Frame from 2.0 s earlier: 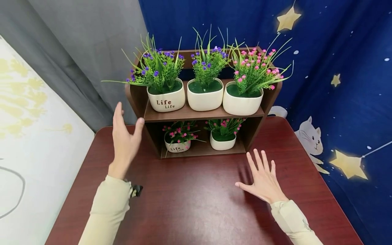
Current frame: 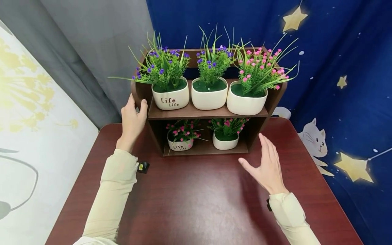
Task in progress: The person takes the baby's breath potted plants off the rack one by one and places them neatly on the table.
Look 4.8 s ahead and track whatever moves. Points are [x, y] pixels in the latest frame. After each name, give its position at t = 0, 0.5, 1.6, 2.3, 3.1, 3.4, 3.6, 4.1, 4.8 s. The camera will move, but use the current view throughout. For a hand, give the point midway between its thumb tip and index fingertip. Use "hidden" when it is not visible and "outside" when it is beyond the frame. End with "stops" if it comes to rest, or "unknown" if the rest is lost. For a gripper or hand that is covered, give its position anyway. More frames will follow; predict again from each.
pink-flowered plant in white pot: [249, 88] [249, 88] [252, 91] [301, 125] [313, 158] [314, 163] stops
right hand: [247, 147] [250, 107] [248, 100] [288, 134] [308, 166] [307, 171] [306, 172] [306, 170] [309, 173]

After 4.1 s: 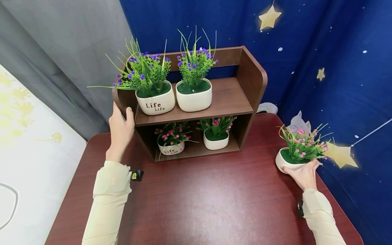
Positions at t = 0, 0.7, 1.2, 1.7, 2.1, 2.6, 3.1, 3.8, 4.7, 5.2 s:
right hand: [296, 162] [299, 165] [325, 153] [310, 118] [271, 102] [237, 98] [219, 97] [201, 93] [192, 89] [199, 90]

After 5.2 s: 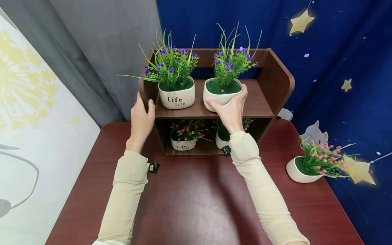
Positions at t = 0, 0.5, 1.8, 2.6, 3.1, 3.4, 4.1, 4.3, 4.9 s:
purple-flowered plant in plain white pot: [224, 83] [245, 85] [282, 115] [282, 146] [282, 157] [280, 158] [279, 158] [277, 159] [278, 163]
right hand: [222, 89] [241, 93] [276, 125] [278, 154] [279, 164] [277, 165] [276, 165] [275, 166] [276, 170]

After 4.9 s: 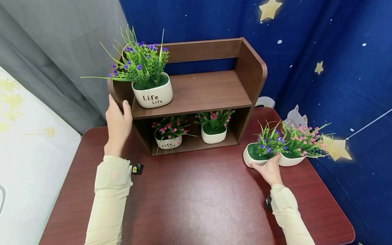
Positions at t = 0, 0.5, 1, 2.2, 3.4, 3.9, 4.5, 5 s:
right hand: [261, 157] [260, 157] [259, 157] [279, 125] [188, 94] [163, 92] [150, 85] [150, 83]

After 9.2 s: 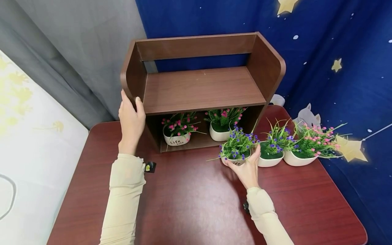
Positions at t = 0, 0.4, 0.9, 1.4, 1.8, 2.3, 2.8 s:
right hand: [239, 152] [249, 145] [209, 152] [219, 139] [257, 100] [274, 70] [272, 58]

